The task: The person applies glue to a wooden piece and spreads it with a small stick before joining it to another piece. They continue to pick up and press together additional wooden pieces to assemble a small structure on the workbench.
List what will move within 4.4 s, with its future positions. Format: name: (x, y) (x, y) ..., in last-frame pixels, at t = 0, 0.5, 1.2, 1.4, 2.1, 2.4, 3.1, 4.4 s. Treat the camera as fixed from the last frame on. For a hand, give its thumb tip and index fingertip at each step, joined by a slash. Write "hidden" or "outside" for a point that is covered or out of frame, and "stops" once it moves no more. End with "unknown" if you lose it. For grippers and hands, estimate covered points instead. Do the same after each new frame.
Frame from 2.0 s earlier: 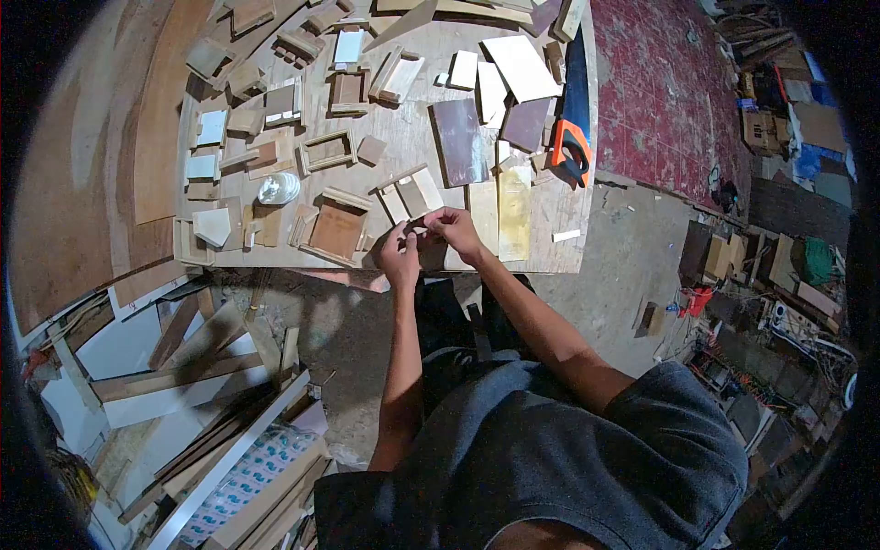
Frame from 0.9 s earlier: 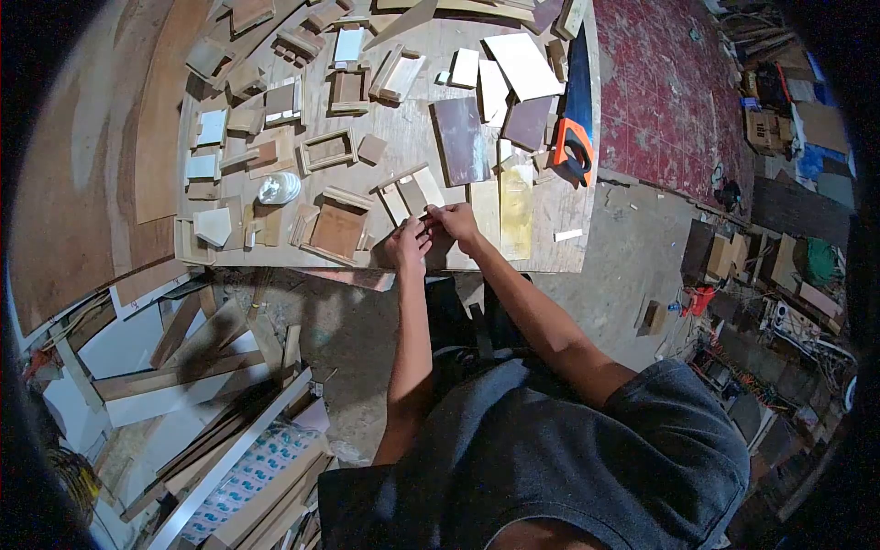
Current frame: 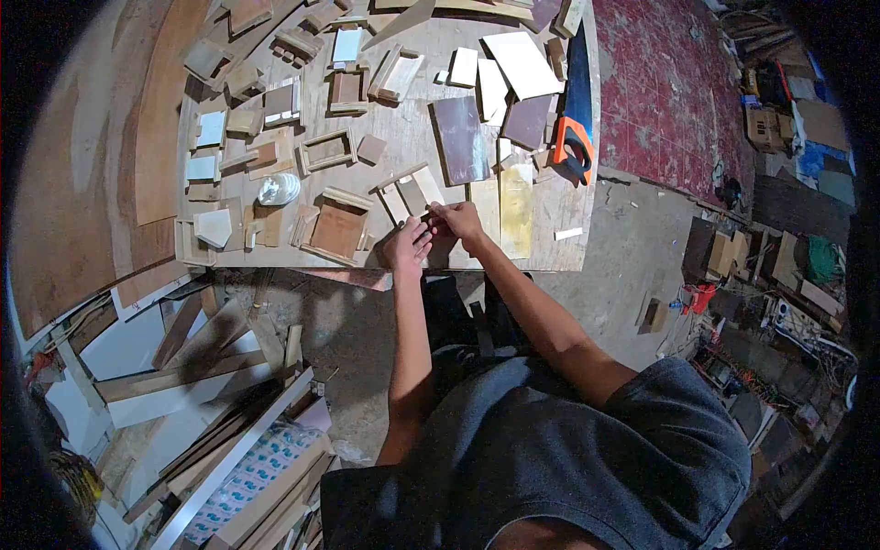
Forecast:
left hand: (411, 218)/(416, 219) (404, 217)/(415, 220) (407, 217)/(414, 219) (406, 218)/(416, 220) (404, 214)/(427, 215) (397, 218)/(421, 218) (390, 234)/(410, 239) (435, 271)/(438, 270)
right hand: (432, 204)/(432, 217) (435, 203)/(432, 215) (433, 205)/(433, 218) (434, 203)/(432, 216) (436, 201)/(431, 216) (437, 199)/(429, 217) (439, 198)/(426, 220) (546, 223)/(548, 242)

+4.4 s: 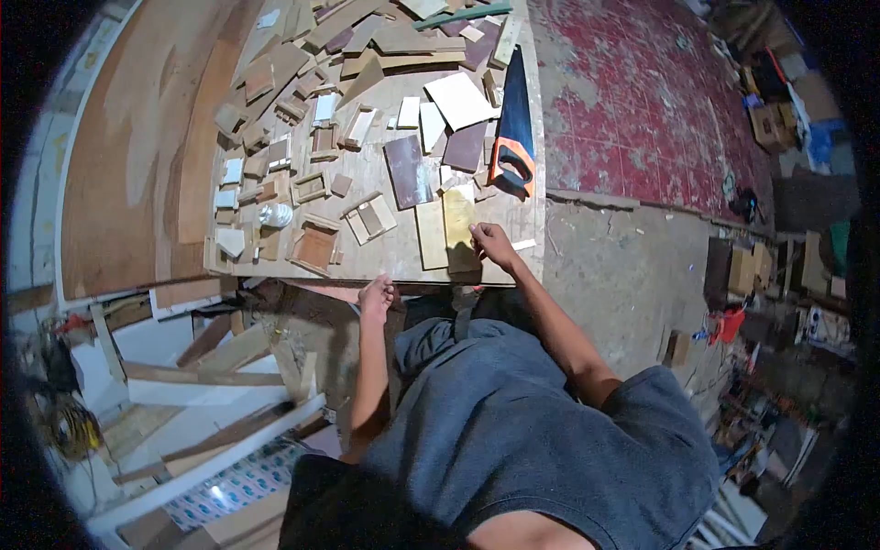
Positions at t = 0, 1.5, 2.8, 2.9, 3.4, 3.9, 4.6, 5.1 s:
short pale wooden stick: (523, 245) (506, 239) (427, 223) (428, 220) (440, 197) stops
left hand: (383, 277)/(387, 276) (418, 307)/(424, 312) (370, 268)/(372, 268) (373, 271)/(373, 273) (359, 260)/(362, 256) (353, 241)/(355, 239) stops
right hand: (469, 227)/(477, 246) (512, 247)/(513, 248) (420, 230)/(423, 229) (420, 225)/(423, 224) (445, 201)/(452, 196) (389, 212)/(389, 205) (388, 212)/(390, 211) (391, 214)/(392, 217)

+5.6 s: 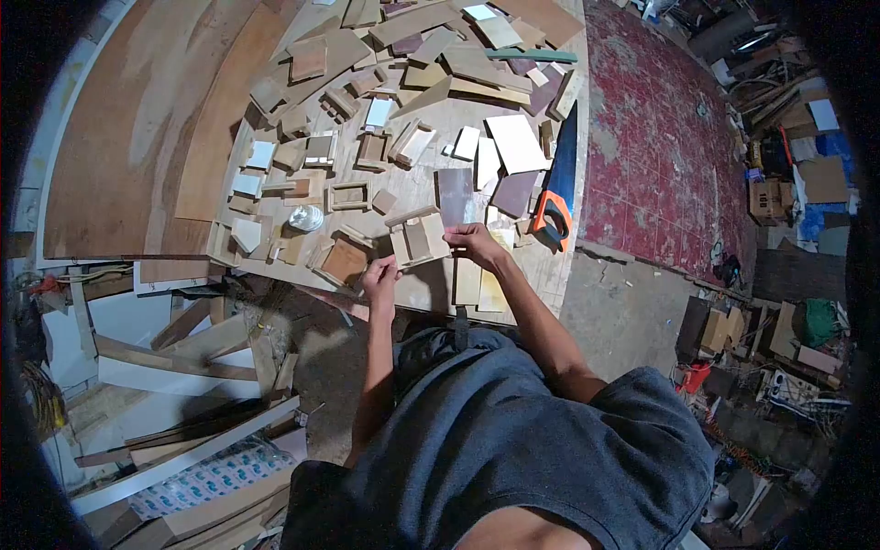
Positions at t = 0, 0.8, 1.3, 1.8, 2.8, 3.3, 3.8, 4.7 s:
small wooden assembly with pale base and rails: (418, 238) (449, 251) (458, 261) (437, 277) (443, 276) (431, 273) (414, 246) (390, 203)
left hand: (394, 262)/(396, 259) (425, 282)/(423, 277) (410, 291)/(413, 277) (418, 293)/(401, 260) (427, 292)/(412, 260) (398, 285)/(390, 252) (390, 295)/(391, 294) (326, 293)/(327, 295)
right hand: (447, 237)/(444, 236) (475, 249)/(470, 249) (483, 255)/(476, 254) (466, 260)/(455, 260) (469, 262)/(459, 262) (462, 260)/(454, 261) (442, 242)/(433, 244) (416, 209)/(414, 215)

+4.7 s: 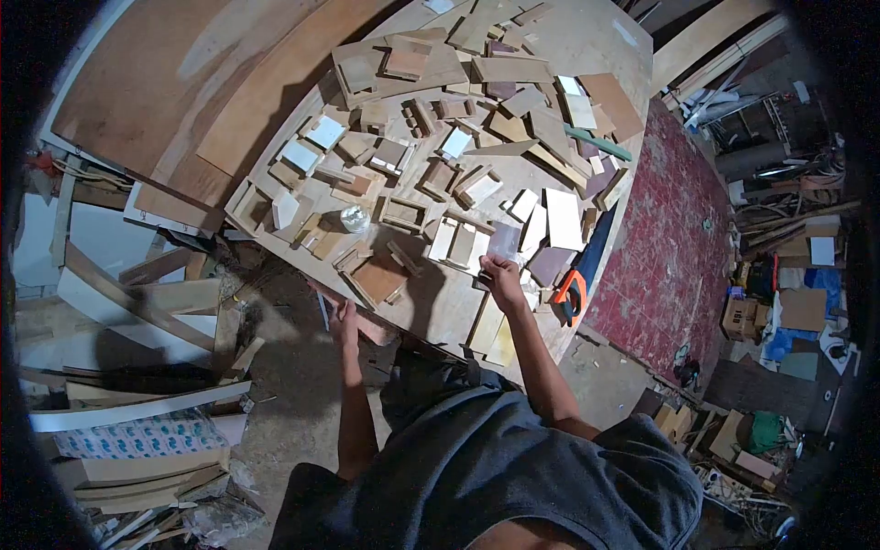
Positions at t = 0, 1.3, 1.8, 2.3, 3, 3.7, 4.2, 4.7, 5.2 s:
small wooden assembly with pale base and rails: (462, 242) (485, 151) (453, 80) (443, 76) (522, 131) (536, 200) (543, 196) (559, 305) (584, 388)
rectangular plywood strip with whitish edge: hidden hidden hidden hidden (471, 58) (472, 76) (488, 89) (565, 235) (619, 360)
left hand: (348, 301)/(345, 302) (364, 294)/(341, 287) (364, 303)/(333, 290) (370, 304)/(336, 292) (442, 102)/(447, 99) (457, 82)/(468, 70) (476, 108)/(472, 96) (525, 243)/(536, 247) (584, 362)/(577, 349)
right hand: (484, 256)/(481, 261) (496, 170)/(493, 173) (470, 87)/(469, 91) (461, 84)/(462, 85) (540, 149)/(537, 152) (559, 214)/(555, 214) (569, 207)/(564, 204) (592, 293)/(581, 285) (611, 364)/(597, 355)

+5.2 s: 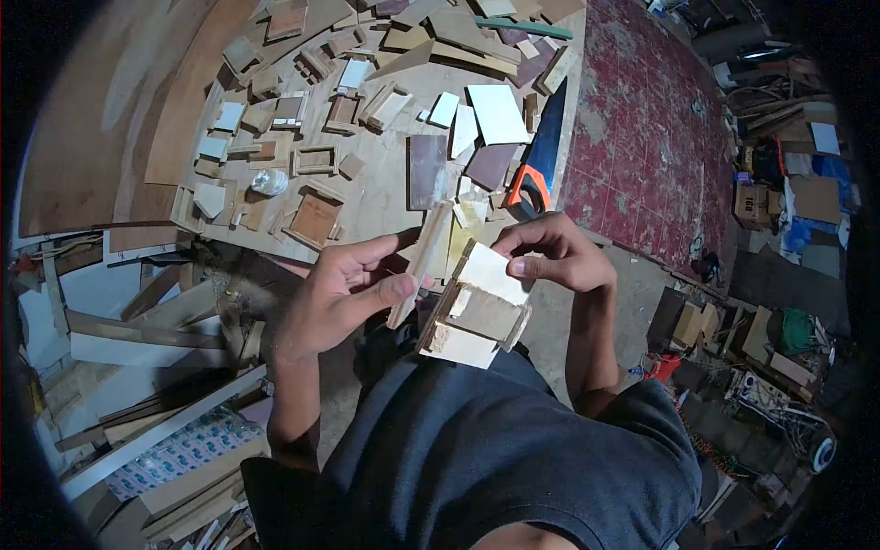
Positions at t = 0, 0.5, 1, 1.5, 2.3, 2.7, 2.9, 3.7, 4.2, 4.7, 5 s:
small wooden assembly with pale base and rails: (477, 308) (453, 260) (386, 240) (373, 239) stops
rectangular plywood strip with whitish edge: (419, 264) (344, 277) (313, 294) (275, 312) (227, 328) (230, 318) (215, 316) (380, 423) (479, 476) (517, 488) (541, 489)
glue-coated spreader stick: hidden hidden hidden hidden (252, 182) (250, 171) (249, 178) (428, 302) (505, 336) (535, 362) (564, 368)
left hand: (415, 274)/(428, 255) (333, 274)/(354, 266) (310, 299)/(327, 288) (276, 322)/(291, 298) (243, 343)/(253, 316) (242, 329)/(251, 302) (229, 324)/(244, 298) (354, 405)/(387, 344) (423, 444)/(452, 383) (455, 459)/(481, 404) (476, 463)/(504, 414)
right hand: (510, 268)/(492, 258) (483, 243)/(477, 244) (408, 231)/(412, 228) (389, 228)/(394, 223) (253, 179)/(259, 172) (258, 152)/(260, 151) (267, 148)/(272, 154) (504, 304)/(502, 296) (566, 337)/(575, 334) (583, 362)/(591, 366) (613, 360)/(619, 368)

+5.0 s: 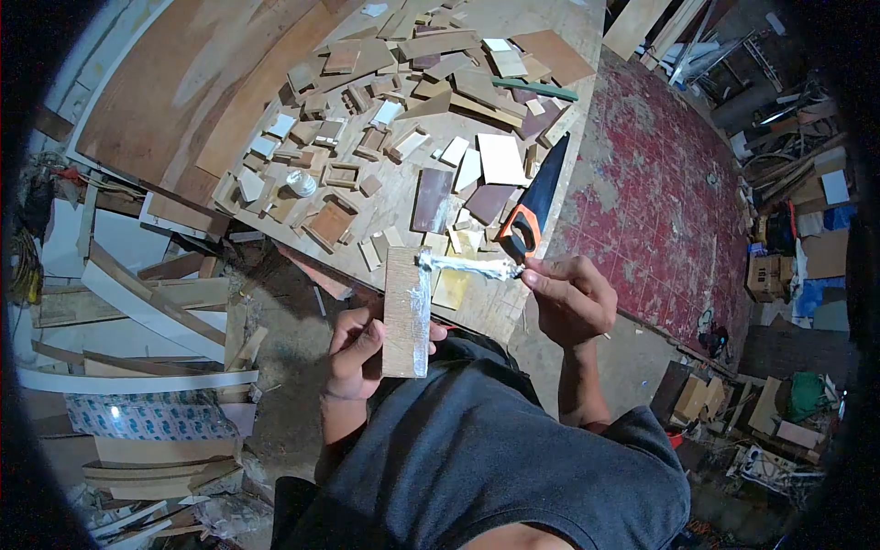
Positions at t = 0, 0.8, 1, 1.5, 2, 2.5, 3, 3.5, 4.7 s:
rectangular plywood strip with whitish edge: (407, 312) (400, 311) (379, 317) (365, 305) (373, 289) (391, 282) (378, 278) (379, 279) (360, 307)
glue-coated spreader stick: (472, 267) (463, 267) (447, 278) (432, 253) (432, 237) (452, 230) (437, 237) (446, 252) (423, 287)
left hand: (372, 320)/(419, 313) (368, 322)/(412, 309) (349, 332)/(391, 322) (335, 320)/(381, 310) (347, 305)/(388, 291) (362, 297)/(398, 285) (353, 291)/(391, 282) (360, 295)/(394, 277) (328, 320)/(369, 303)
right hand: (526, 275)/(526, 272) (523, 278)/(523, 270) (502, 280)/(495, 274) (491, 259)/(481, 256) (489, 238)/(483, 231) (508, 236)/(504, 230) (497, 249)/(493, 238) (501, 261)/(500, 249) (482, 288)/(483, 285)

